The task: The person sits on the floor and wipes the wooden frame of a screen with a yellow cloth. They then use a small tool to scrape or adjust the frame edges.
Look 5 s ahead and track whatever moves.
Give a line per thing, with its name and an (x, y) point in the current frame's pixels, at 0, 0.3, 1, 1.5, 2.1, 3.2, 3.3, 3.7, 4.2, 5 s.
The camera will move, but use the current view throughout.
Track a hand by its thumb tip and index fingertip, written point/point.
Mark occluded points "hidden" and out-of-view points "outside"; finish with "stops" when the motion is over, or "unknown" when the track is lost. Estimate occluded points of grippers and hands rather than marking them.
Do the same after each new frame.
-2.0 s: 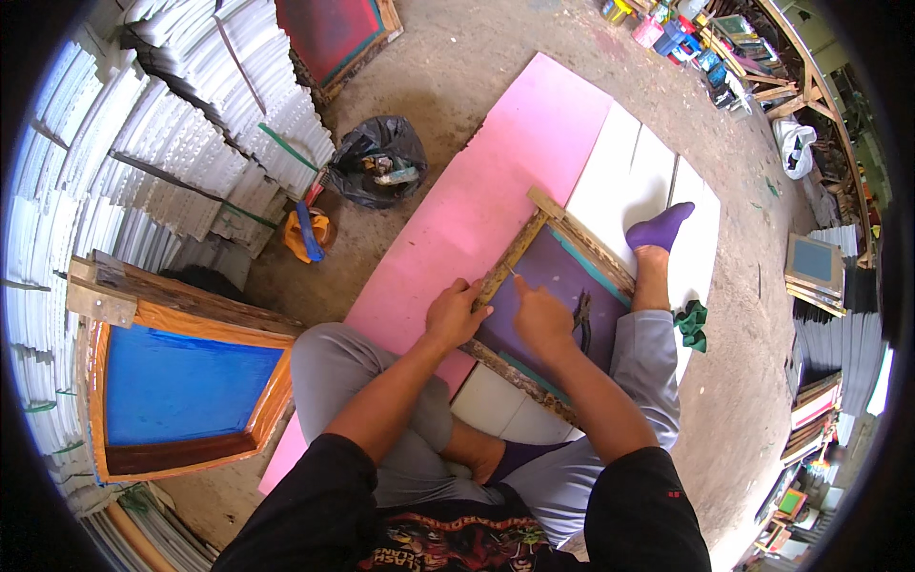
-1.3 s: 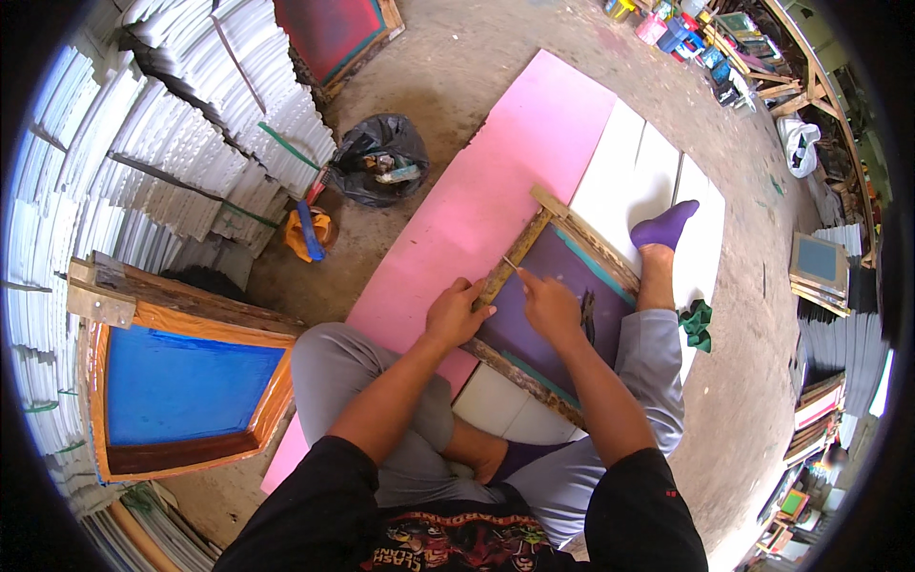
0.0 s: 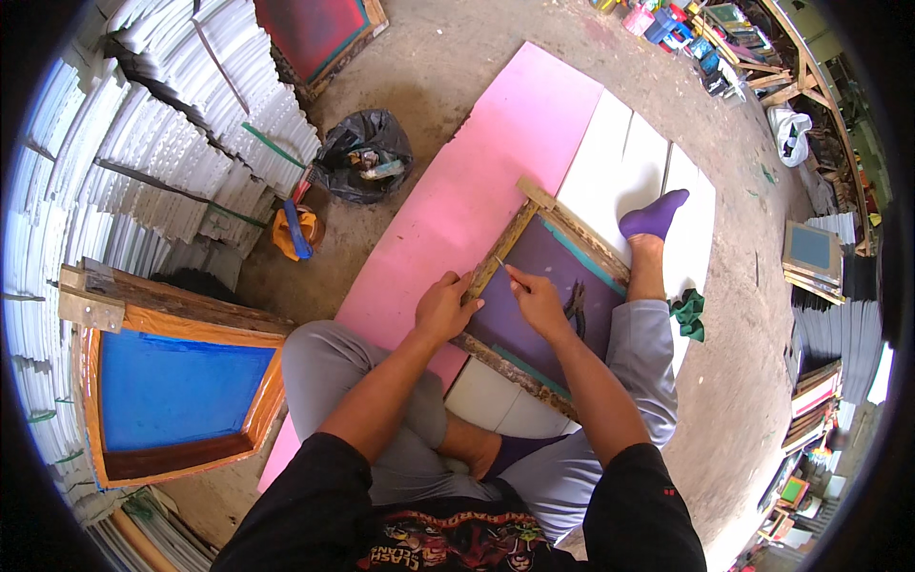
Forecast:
small red-handled screwdriver: (506, 267) (504, 269) (510, 266) (510, 262) (511, 263) (515, 253) (515, 253) (522, 257) (512, 248) (511, 251)
right hand: (514, 283)/(507, 265) (511, 285)/(507, 268) (523, 288)/(517, 269) (523, 287)/(517, 267) (523, 292)/(517, 267) (528, 276)/(521, 257) (528, 276)/(520, 257) (526, 268)/(520, 252) (530, 272)/(521, 254) (529, 278)/(518, 257)

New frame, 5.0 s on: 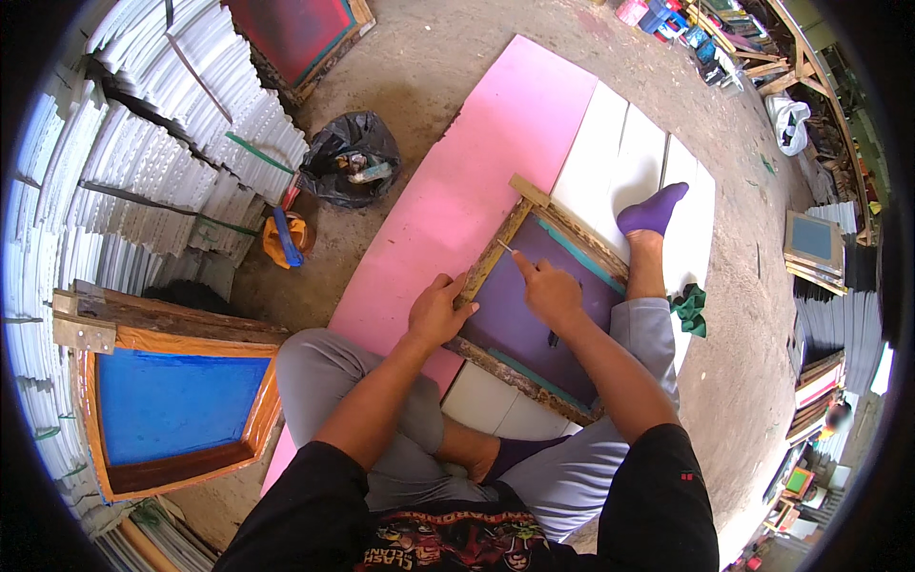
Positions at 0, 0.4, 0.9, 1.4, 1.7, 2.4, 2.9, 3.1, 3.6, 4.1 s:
small red-handled screwdriver: (510, 250) (510, 249) (517, 254) (524, 242) (520, 241) (522, 243) (521, 248) (527, 241) (523, 233) (522, 234)
right hand: (530, 279)/(518, 256) (527, 275)/(519, 258) (528, 264)/(518, 249) (539, 263)/(533, 248) (538, 264)/(530, 246) (535, 261)/(527, 244) (533, 263)/(527, 247) (538, 261)/(533, 243) (539, 256)/(532, 240) (536, 252)/(531, 237)

